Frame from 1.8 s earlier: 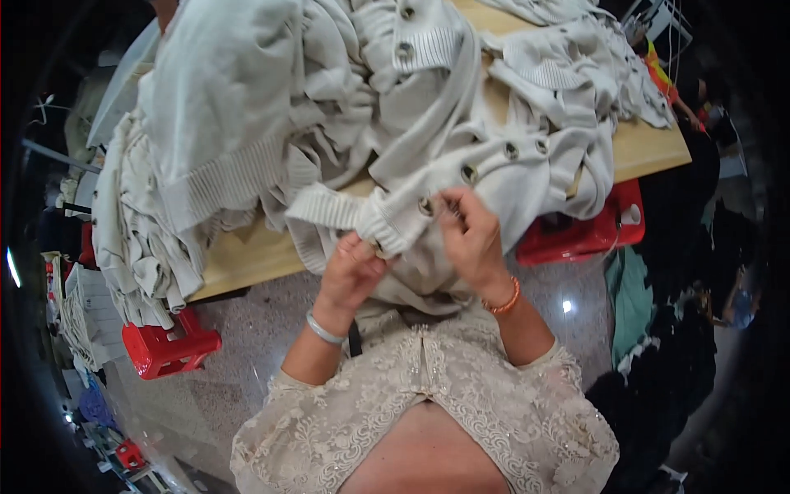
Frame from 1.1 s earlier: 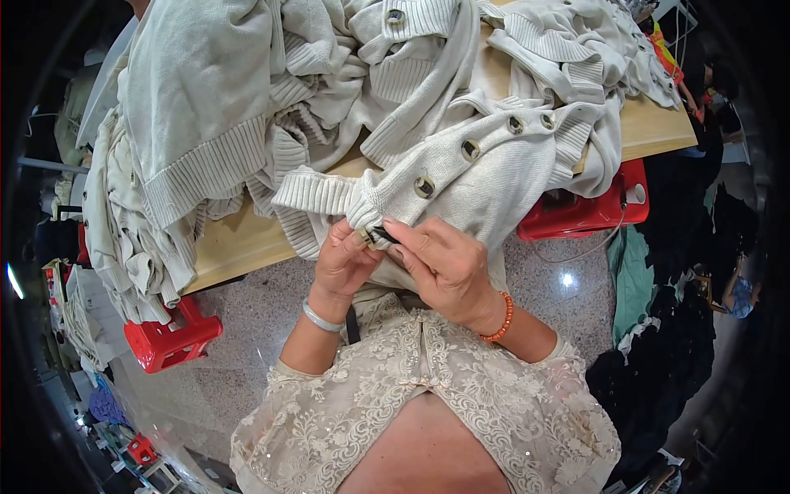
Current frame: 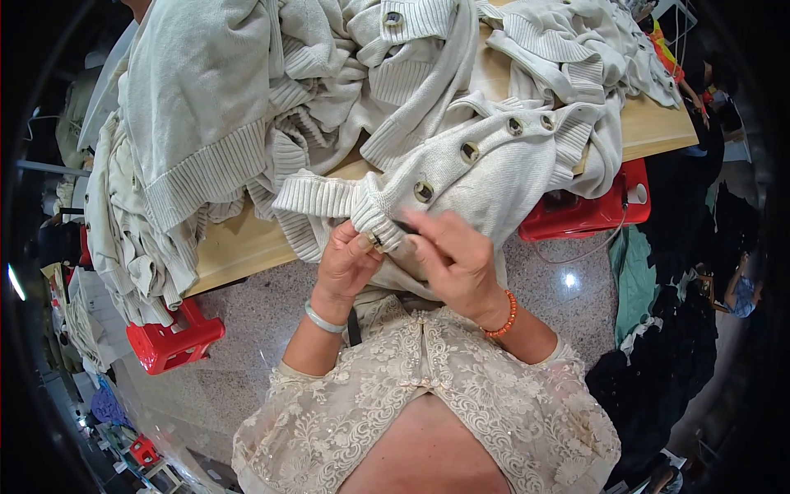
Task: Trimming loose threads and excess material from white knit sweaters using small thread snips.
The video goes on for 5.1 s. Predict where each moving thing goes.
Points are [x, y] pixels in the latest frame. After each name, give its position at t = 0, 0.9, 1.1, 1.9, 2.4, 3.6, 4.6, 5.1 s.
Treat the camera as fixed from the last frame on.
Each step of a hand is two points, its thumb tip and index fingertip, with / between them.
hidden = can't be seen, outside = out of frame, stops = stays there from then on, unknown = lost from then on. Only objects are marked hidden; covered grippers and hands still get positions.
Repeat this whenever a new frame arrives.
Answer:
small black thread snips: [411, 230] [492, 194] [501, 199] [446, 230] [444, 230] [447, 230] [435, 227] [436, 224]
white buttoned knit cardigan: [454, 179] [465, 169] [467, 169] [459, 175] stops
left hand: [366, 238]/[380, 215] [401, 212]/[418, 198] [405, 211]/[417, 198] [385, 219]/[410, 200] [395, 221]/[414, 204] [399, 222]/[405, 194] [393, 218]/[407, 208] [393, 216]/[408, 202]
right hand: [417, 241]/[410, 212] [453, 196]/[468, 196] [461, 200]/[476, 198] [454, 249]/[459, 214] [455, 248]/[457, 213] [460, 245]/[459, 216] [452, 242]/[449, 215] [456, 240]/[451, 214]

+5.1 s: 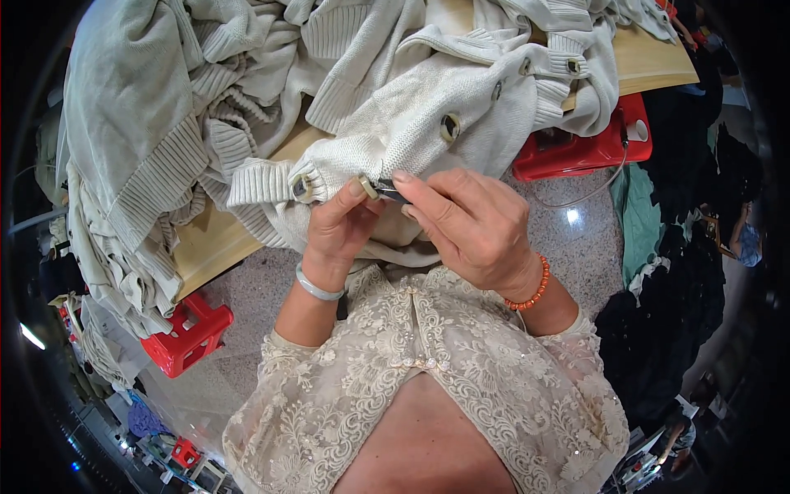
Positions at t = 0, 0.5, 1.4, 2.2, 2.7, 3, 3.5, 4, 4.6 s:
small black thread snips: [393, 191] [398, 190] [401, 194] [399, 196] [394, 204] [400, 205] [441, 168] [403, 281] [437, 242]
left hand: [349, 184]/[366, 165] [352, 187]/[372, 170] [352, 192]/[371, 173] [352, 194]/[377, 175] [351, 197]/[374, 159] [364, 205]/[371, 154] [376, 182]/[383, 158] [353, 184]/[372, 173] [337, 177]/[360, 140]
right hand: [422, 205]/[407, 178] [425, 204]/[410, 173] [430, 203]/[410, 173] [434, 205]/[409, 178] [434, 214]/[415, 193] [441, 217]/[420, 194] [432, 187]/[424, 138] [413, 274]/[399, 274] [415, 229]/[401, 201]

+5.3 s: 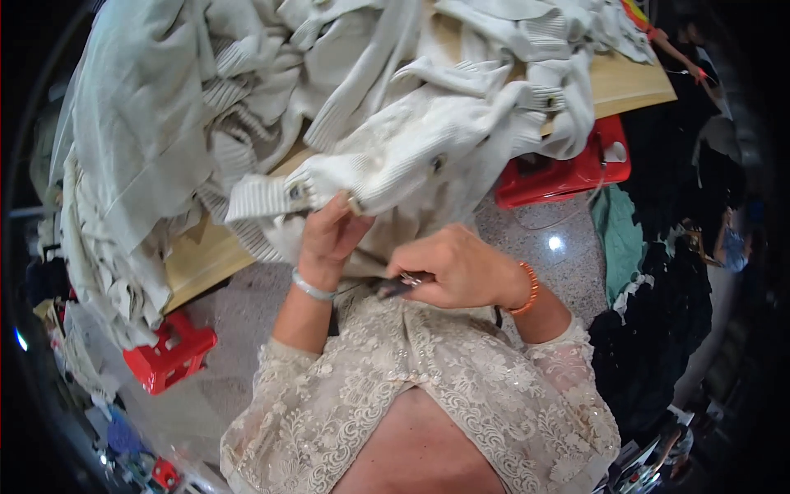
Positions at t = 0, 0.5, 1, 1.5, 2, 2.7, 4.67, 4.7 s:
small black thread snips: [404, 283] [403, 209] [480, 158] [487, 180] [476, 195] [425, 204] [457, 194] [452, 188]
white buttoned knit cardigan: [413, 151] [425, 147] [439, 131] [432, 150] [418, 154] [423, 151] [419, 152] [416, 152]
left hand: [337, 195]/[355, 167] [315, 193]/[336, 163] [300, 190]/[323, 159] [388, 180]/[407, 167] [372, 197]/[390, 158] [371, 195]/[389, 177] [374, 199]/[383, 161] [376, 198]/[383, 162]
right hand: [403, 294]/[400, 278] [391, 211]/[405, 215] [444, 153]/[436, 166] [446, 182]/[436, 189] [454, 200]/[465, 170] [439, 225]/[444, 185] [436, 195]/[438, 201] [426, 198]/[430, 210]

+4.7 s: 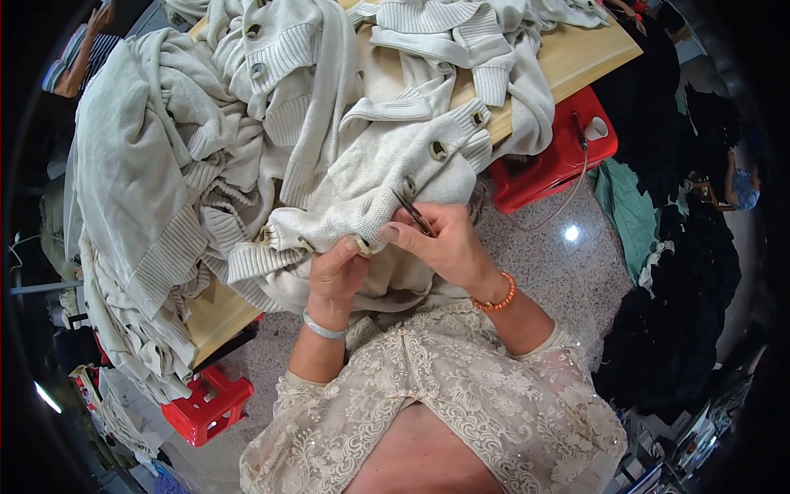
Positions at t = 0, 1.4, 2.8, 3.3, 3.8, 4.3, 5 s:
small black thread snips: [415, 215] [432, 201] [469, 221] [399, 227] [403, 231] [403, 237] [445, 229]
left hand: [349, 238]/[355, 201] [328, 244]/[346, 204] [352, 233]/[371, 198] [349, 232]/[366, 210] [366, 235]/[379, 216] stops
right hand: [390, 230]/[399, 240] [422, 197]/[415, 212] [441, 232]/[452, 183] [412, 247]/[409, 209] [428, 243]/[420, 212] [422, 250]/[415, 218] [415, 245]/[422, 208]

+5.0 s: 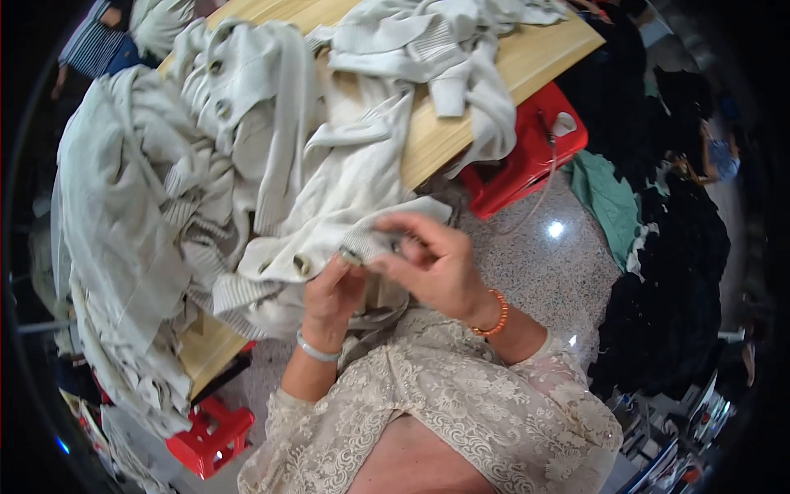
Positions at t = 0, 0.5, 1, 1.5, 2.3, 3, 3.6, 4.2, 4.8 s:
small black thread snips: [407, 245] [379, 257] [431, 223] [438, 227] [416, 232] [422, 232] [397, 228] [438, 211] [455, 181]
left hand: [338, 261]/[350, 236] [304, 255]/[324, 229] [340, 261]/[378, 234] [351, 236]/[371, 232] [352, 232]/[380, 237] [342, 225]/[375, 226] [359, 232]/[376, 230] [358, 226]/[374, 229] [347, 236]/[359, 237]
right hand: [381, 263]/[383, 227] [364, 264]/[367, 223] [422, 212]/[411, 186] [428, 220]/[416, 193] [386, 234]/[379, 219] [404, 250]/[404, 203] [415, 238]/[402, 212] [426, 217]/[419, 191] [437, 183]/[440, 189]

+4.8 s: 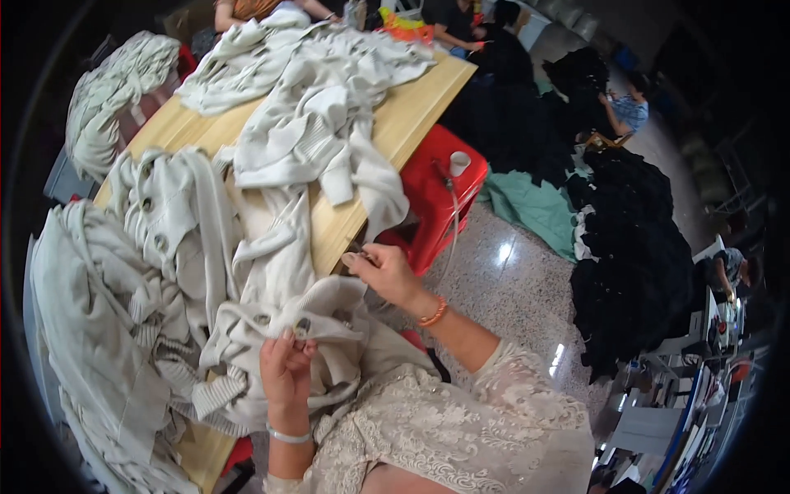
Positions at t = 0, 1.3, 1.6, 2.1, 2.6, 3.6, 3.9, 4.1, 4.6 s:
small black thread snips: [363, 256] [317, 331] [315, 329] [319, 330] [323, 327] [327, 321] [322, 329] [335, 297] [352, 301]
left hand: [283, 330]/[294, 328] [283, 338]/[292, 316] [284, 338]/[295, 317] [290, 332]/[298, 324] [291, 333]/[301, 319] [294, 335]/[301, 325] [297, 334]/[303, 325] [297, 332]/[304, 324] [292, 321]/[301, 313]
right hand: [347, 263]/[353, 267] [332, 342]/[314, 312] [331, 338]/[314, 312] [340, 333]/[316, 317] [344, 331]/[319, 314] [345, 325]/[324, 307] [342, 335]/[321, 318] [349, 304]/[334, 285] [332, 309]/[328, 295]

